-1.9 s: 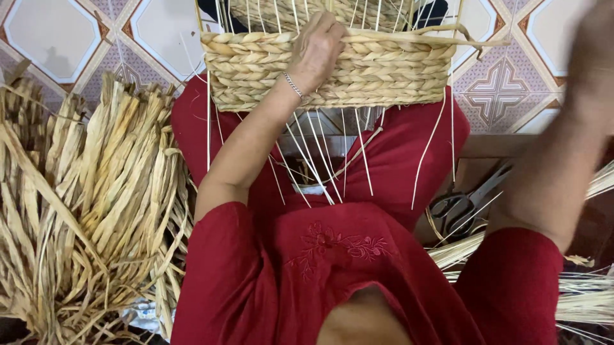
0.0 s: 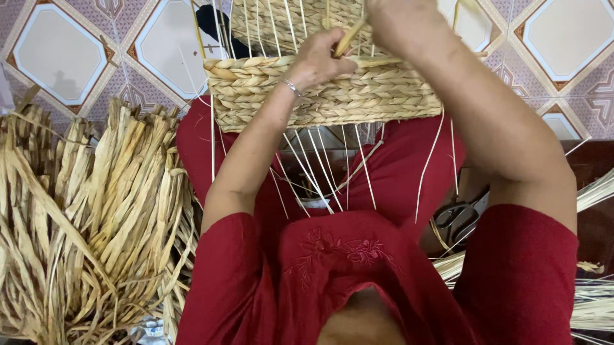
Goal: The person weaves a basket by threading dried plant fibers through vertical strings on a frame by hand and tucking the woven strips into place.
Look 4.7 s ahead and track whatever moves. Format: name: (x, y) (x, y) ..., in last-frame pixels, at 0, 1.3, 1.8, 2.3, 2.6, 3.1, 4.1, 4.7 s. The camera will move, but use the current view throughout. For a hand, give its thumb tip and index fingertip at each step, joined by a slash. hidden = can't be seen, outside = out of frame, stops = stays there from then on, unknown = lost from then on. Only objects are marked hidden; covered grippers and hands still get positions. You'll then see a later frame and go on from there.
dried plant fiber strip: (353, 34) (430, 63) (412, 61) (378, 37) (392, 49) (406, 79) (389, 42) (394, 51)
left hand: (355, 63)/(345, 55) (334, 23)/(323, 1) (342, 38)/(344, 46) (359, 75)/(356, 64) (358, 31)/(352, 57) (351, 56)/(346, 51) (362, 72)/(373, 59) (369, 59)/(364, 56)
right hand: (380, 16)/(376, 11) (435, 69)/(456, 65) (392, 71)/(392, 68) (393, 21)/(401, 17) (409, 54)/(407, 55) (371, 55)/(387, 58) (408, 31)/(417, 34) (389, 59)/(400, 44)

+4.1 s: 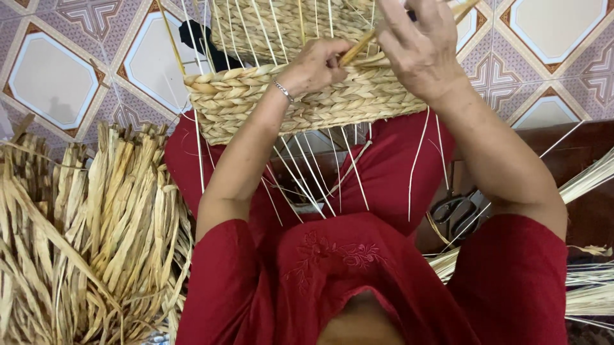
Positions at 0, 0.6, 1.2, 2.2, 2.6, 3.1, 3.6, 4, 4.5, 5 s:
partly woven basket on frame: (309, 96) (309, 98) (306, 96) (304, 98) (301, 97) stops
dried plant fiber strip: (369, 38) (376, 46) (408, 58) (387, 42) (386, 43) (393, 59) (405, 45) (383, 43) (406, 41) (389, 59)
left hand: (347, 71)/(357, 57) (352, 57)/(347, 54) (342, 39)/(335, 4) (384, 78)/(370, 67) (358, 46)/(357, 45) (344, 32)/(345, 27) (352, 44)/(364, 28) (365, 66)/(378, 49) (372, 40)/(370, 47) (367, 34)/(364, 31)
right hand: (385, 26)/(395, 28) (372, 55)/(382, 39) (408, 64)/(429, 74) (407, 28)/(409, 26) (378, 53)/(379, 44) (393, 61)/(405, 64) (391, 75)/(397, 58) (409, 27)/(406, 24) (390, 48)/(398, 38) (392, 58)/(406, 60)

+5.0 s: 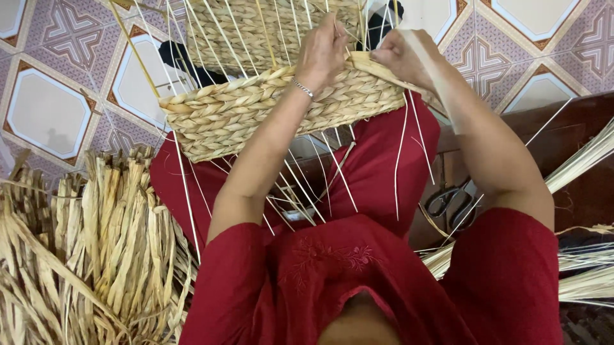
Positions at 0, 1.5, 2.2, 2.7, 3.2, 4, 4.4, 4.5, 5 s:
dried plant fiber strip: (369, 59) (379, 43) (375, 49) (386, 60) (390, 51) (396, 37) (390, 47) (385, 45) (384, 40)
left hand: (344, 38)/(341, 35) (382, 80)/(364, 62) (352, 53)/(351, 48) (347, 35)/outside (368, 56)/(368, 42) (366, 45)/(367, 43) (347, 18)/(341, 18) (320, 38)/(311, 23) (163, 90)/(161, 87)
right hand: (371, 58)/(387, 58) (392, 33)/(404, 29) (377, 52)/(394, 47) (383, 71)/(392, 59) (401, 43)/(406, 35) (381, 43)/(398, 37) (391, 46)/(403, 38) (393, 46)/(402, 35) (387, 41)/(390, 39)

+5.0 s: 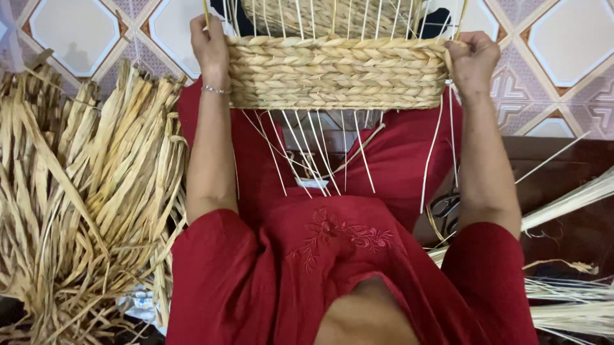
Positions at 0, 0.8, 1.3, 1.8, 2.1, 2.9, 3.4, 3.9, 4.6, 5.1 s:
partly woven basket on frame: (336, 69) (326, 54) (322, 69) (318, 80) (315, 79) (316, 82) (313, 84) (307, 90) (313, 96) (335, 85)
left hand: (215, 20)/(212, 17) outside outside (170, 30)/(181, 25) (184, 32)/(194, 29) (184, 30)/(194, 30) (195, 26)/(203, 21) (192, 39)/(202, 39) (193, 53)/(202, 53) unknown
right hand: (448, 45)/(452, 44) (486, 54)/(489, 57) outside/(483, 3) (436, 78)/(434, 79) (431, 72)/(432, 73) (427, 71)/(428, 72) (426, 76)/(423, 75) (421, 75)/(420, 75) (421, 75)/(421, 74) (435, 72)/(433, 70)

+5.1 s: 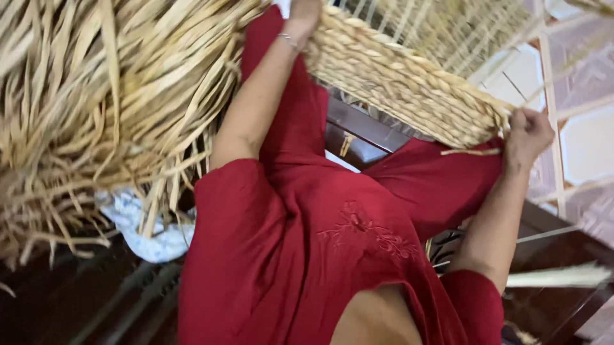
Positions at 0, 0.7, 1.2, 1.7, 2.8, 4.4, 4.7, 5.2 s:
partly woven basket on frame: (408, 79) (398, 79) (398, 68) (410, 48) (420, 52) (397, 45) (394, 46) (401, 45)
dried plant fiber strip: hidden (201, 57) (192, 25) (499, 123) (518, 106) (538, 103) (507, 88) (505, 102)
right hand: (520, 113)/(520, 110) (541, 110)/(538, 108) (477, 116)/(481, 108) (587, 120)/(577, 100) (512, 92)/(518, 97) (598, 93)/outside (530, 69)/(537, 77) (520, 98)/(526, 110)

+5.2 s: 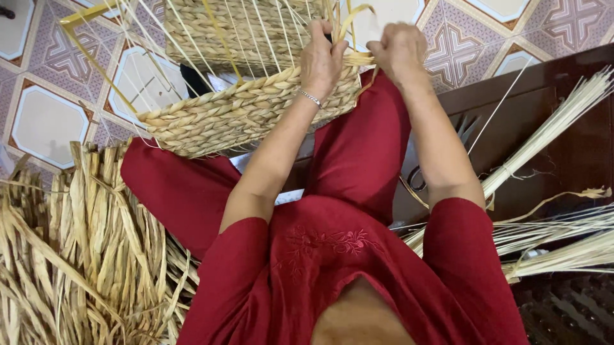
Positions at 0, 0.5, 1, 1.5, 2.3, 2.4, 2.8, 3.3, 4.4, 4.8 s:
dried plant fiber strip: (363, 58) (363, 61) (361, 57) (363, 59) (360, 58) (364, 59) (378, 53) (360, 41) (374, 27) (359, 28)
left hand: (344, 40)/(326, 26) (344, 57)/(342, 58) (337, 48)/(343, 40) (340, 47)/(341, 42) (353, 34)/(351, 36) (347, 29)/(352, 35) (351, 44)/(355, 41) (354, 52)/(355, 48) (346, 43)/(348, 37) (351, 51)/(354, 50)
right hand: (373, 42)/(386, 45) (354, 43)/(348, 31) (375, 35)/(370, 17) (385, 16)/(379, 24) (365, 59)/(375, 46) (364, 71)/(369, 55) (380, 61)/(380, 47) (378, 27)/(375, 27) (362, 30)/(362, 26) (354, 27)/(359, 32)

